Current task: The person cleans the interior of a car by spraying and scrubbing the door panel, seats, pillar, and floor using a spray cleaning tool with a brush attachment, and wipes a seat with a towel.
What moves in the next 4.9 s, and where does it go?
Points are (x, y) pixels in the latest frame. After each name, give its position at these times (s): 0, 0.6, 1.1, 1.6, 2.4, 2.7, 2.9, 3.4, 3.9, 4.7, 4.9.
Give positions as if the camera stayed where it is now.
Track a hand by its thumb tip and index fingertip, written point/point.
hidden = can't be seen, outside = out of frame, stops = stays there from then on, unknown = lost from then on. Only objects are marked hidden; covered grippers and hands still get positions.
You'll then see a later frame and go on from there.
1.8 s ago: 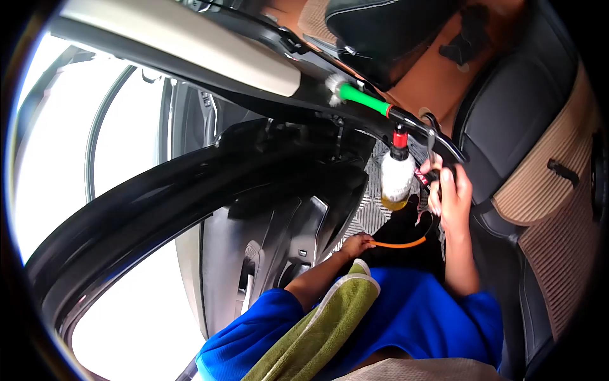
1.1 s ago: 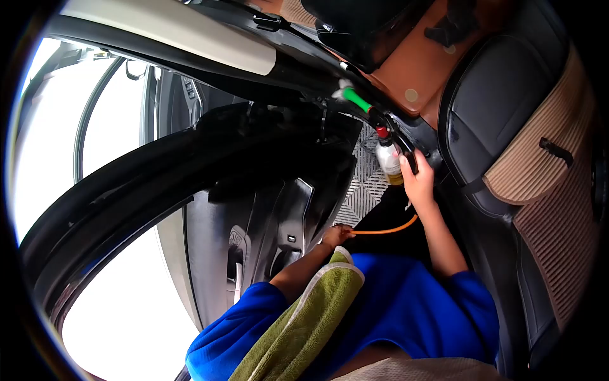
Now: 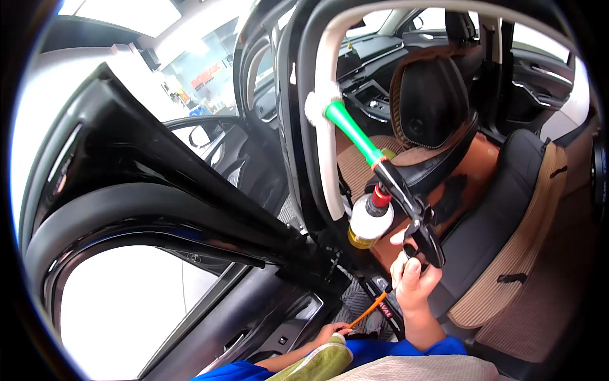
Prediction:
spray cleaning gun with green brush nozzle and bottle: (385, 186) (395, 183) (403, 179) (374, 198) (391, 257) (405, 279) (406, 292) (405, 327) (417, 344) (421, 345) (424, 348)
orange air hose: (368, 311) (380, 307) (374, 312) (385, 315) (374, 340) (362, 347) (344, 347) (347, 352) hidden hidden hidden
left hand: (351, 331)/(350, 329) (348, 324)/(347, 321) (340, 330)/(340, 328) (343, 329)/(344, 326) (337, 336)/(336, 334) (323, 341)/(322, 345) (313, 347)/(312, 354) (338, 348)/(339, 353) (394, 358)/(408, 339) (405, 357)/(408, 350) (418, 354)/(421, 343)
right hand: (414, 259)/(403, 252) (435, 249)/(421, 236) (446, 211)/(426, 198) (403, 190)/(397, 197) (390, 265)/(393, 259) (402, 284)/(404, 287) (400, 295)/(402, 297) (399, 327)/(405, 330) (408, 345)/(412, 346) outside outside

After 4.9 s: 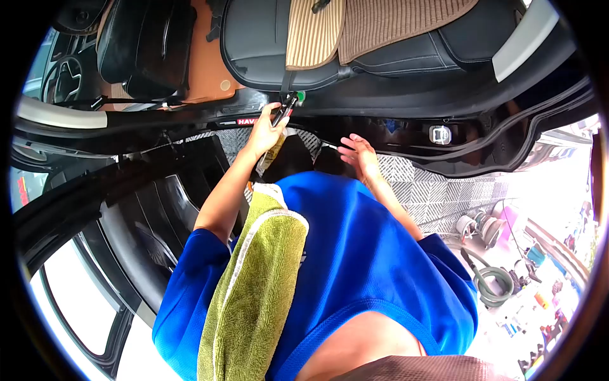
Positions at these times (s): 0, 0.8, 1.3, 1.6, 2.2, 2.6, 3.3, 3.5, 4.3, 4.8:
spray cleaning gun with green brush nozzle and bottle: (285, 109) (319, 73) (346, 80) (387, 54) (365, 56) (325, 92) (310, 115) (278, 124) (341, 85) outside
left hand: (287, 118)/(279, 108) (312, 78)/(311, 81) (319, 98)/(324, 94) (354, 65)/(361, 68) (322, 51)/(341, 50) (305, 104)/(310, 106) (292, 129)/(297, 125) (274, 133)/(276, 132) (317, 108)/(321, 102) (388, 16)/(393, 11)
right hand: (356, 139)/(351, 135) (366, 142)/(360, 137) (360, 137)/(353, 133) (362, 140)/(355, 135) (358, 139)/(352, 136) (355, 143)/(347, 140) (352, 145)/(344, 142) (345, 145)/(339, 143) (360, 134)/(353, 131) (371, 141)/(365, 137)

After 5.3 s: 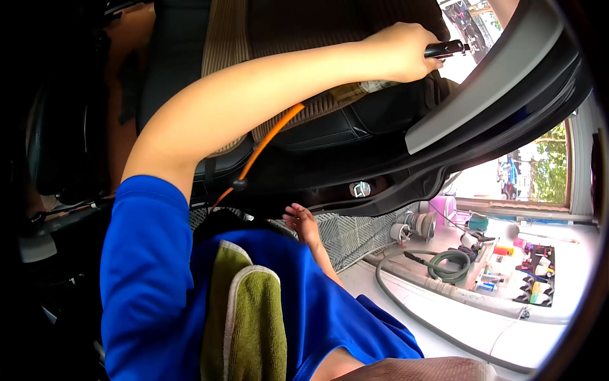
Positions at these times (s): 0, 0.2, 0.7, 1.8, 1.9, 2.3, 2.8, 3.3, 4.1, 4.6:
spray cleaning gun with green brush nozzle and bottle: (445, 50) (425, 67) (339, 96) (265, 149) (258, 136) (313, 116) (259, 130) (287, 119) (283, 125) (298, 120)
orange air hose: (265, 141) (259, 156) (224, 188) hidden hidden (237, 215) (203, 214) (234, 204) (230, 214) (245, 210)
brown ribbed backrest cover: (309, 24) (309, 24) (309, 24) (357, 13) (339, 16) (348, 22) (319, 32) (350, 24) (341, 23) (329, 36)
left hand: (443, 65)/(433, 54) (418, 86)/(406, 78) (320, 112)/(319, 107) (254, 175)/(254, 165) (247, 163)/(249, 157) (282, 130)/(285, 129) (254, 142)/(250, 141) (281, 131)/(284, 112) (278, 143)/(273, 124) (295, 141)/(295, 119)
right hand: (300, 208)/(293, 204) (300, 210)/(294, 206) (292, 213)/(285, 209) (289, 48)/(306, 42) (274, 44)/(311, 45) (306, 33)/(302, 45) (307, 61)/(326, 73) (306, 46)/(305, 55) (294, 61)/(293, 63) (304, 69)/(311, 88)

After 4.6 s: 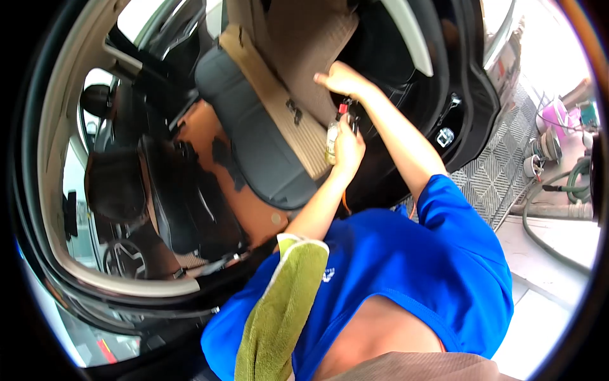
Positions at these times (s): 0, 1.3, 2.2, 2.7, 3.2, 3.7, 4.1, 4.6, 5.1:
spray cleaning gun with green brush nozzle and bottle: (346, 112) (232, 201) (251, 127) (283, 116) (244, 138) (246, 152) (293, 142) (244, 174) (249, 193)
orange air hose: (344, 203) (285, 258) (295, 191) (311, 185) (305, 185) (307, 193) (326, 199) (304, 208) (306, 240)
brown ribbed backrest cover: (306, 46) (339, 43) stops
beige ribbed seat cushion cover: (279, 103) (285, 108) (297, 88) (299, 89) (302, 91) (304, 92) (306, 94) (310, 96) (315, 101)
left hand: (356, 130)/(343, 113) (237, 205)/(241, 209) (249, 126)/(249, 130) (279, 115)/(281, 118) (243, 135)/(243, 141) (239, 153)/(242, 156) (284, 138)/(287, 142) (238, 174)/(244, 176) (244, 193)/(251, 197)
right hand: (314, 78)/(333, 85) (327, 146)/(331, 149) (340, 59)/(341, 63) (340, 61)/(339, 66) (337, 63)/(338, 68) (337, 64)/(339, 69) stops

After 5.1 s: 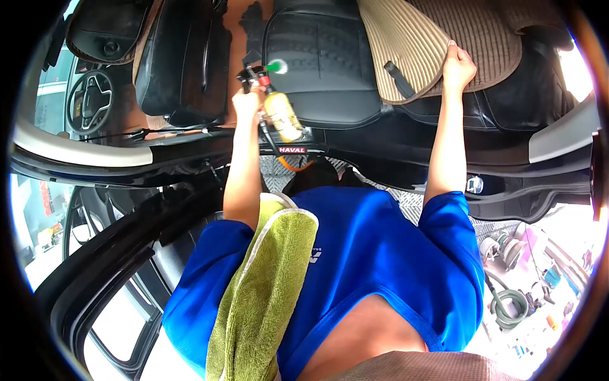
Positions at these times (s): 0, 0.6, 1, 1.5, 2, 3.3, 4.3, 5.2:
spray cleaning gun with green brush nozzle and bottle: (264, 83) (363, 98) (273, 110) (363, 127) (327, 141) (343, 82) (305, 141) (248, 114)
orange air hose: (291, 168) (281, 184) (275, 195) hidden hidden (286, 161) hidden hidden
beige ribbed seat cushion cover: (405, 50) (405, 51) (404, 50) (406, 51) (404, 51) (401, 58) (392, 44) (368, 31)
left hand: (259, 80)/(263, 88) (365, 97)/(360, 100) (279, 112)/(270, 112) (363, 136)/(357, 130) (328, 153)/(321, 142) (345, 86)/(340, 77) (306, 157)/(297, 148) (248, 121)/(250, 124)
right hand: (452, 43)/(451, 44) (451, 43)/(451, 43) (450, 43)/(448, 44) (448, 43)/(448, 44) (445, 42)/(445, 44) (446, 43)/(446, 46) (433, 48)/(434, 50) (244, 40)/(250, 39)

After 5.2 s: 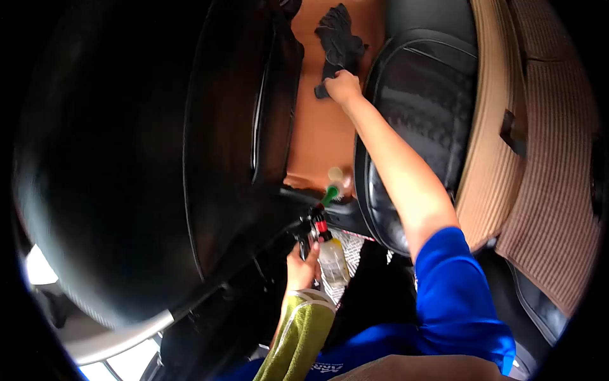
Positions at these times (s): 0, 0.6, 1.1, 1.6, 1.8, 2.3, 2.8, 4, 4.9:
spray cleaning gun with green brush nozzle and bottle: (319, 227) (317, 216) (317, 208) (314, 187) (319, 182) (354, 106) (324, 84) (310, 87) hidden
orange air hose: hidden hidden hidden hidden (353, 280) (355, 209) (346, 176) (333, 183) (325, 184)
green towel with white trim: (298, 336) (298, 336) (298, 336) (308, 265) (438, 115) (427, 117) stops
dark grey cloth: (339, 46) (337, 46) outside hidden hidden hidden hidden hidden hidden
left hand: (317, 243)/(319, 243) (318, 233)/(315, 235) (317, 233)/(317, 228) (307, 217)/(309, 212) (315, 203)/(319, 200) (355, 119)/(352, 117) (331, 94)/(320, 85) (318, 101)/(302, 91) (295, 93)/(286, 91)
right hand: (328, 81)/(336, 77) (338, 64)/(343, 59) outside (442, 171)/(433, 150) (511, 146)/(527, 131) (460, 79)/(464, 55) (459, 80)/(464, 54) (459, 79)/(464, 58) (454, 79)/(458, 58)

